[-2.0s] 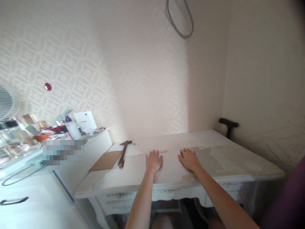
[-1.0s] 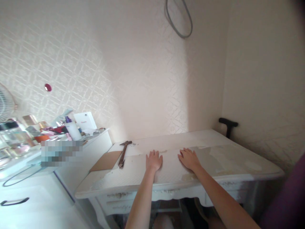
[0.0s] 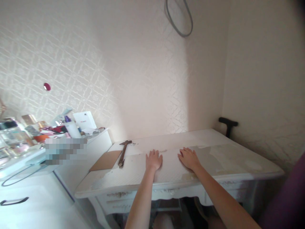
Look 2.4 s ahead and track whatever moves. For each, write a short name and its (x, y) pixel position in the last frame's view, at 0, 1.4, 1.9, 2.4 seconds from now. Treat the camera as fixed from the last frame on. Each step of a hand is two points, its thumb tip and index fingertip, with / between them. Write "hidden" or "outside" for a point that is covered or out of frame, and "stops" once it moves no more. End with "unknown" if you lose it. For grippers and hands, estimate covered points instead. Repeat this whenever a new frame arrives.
smartphone with cable: (61, 154) (61, 154) (61, 154) (69, 150)

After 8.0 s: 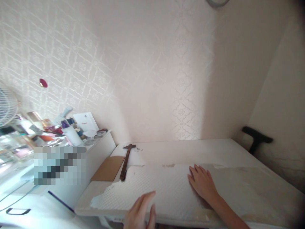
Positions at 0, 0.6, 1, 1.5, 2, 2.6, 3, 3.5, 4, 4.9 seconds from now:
left hand: (157, 199)/(160, 188) (180, 156)/(178, 151) stops
right hand: (191, 175)/(190, 168) (182, 156)/(180, 151) stops

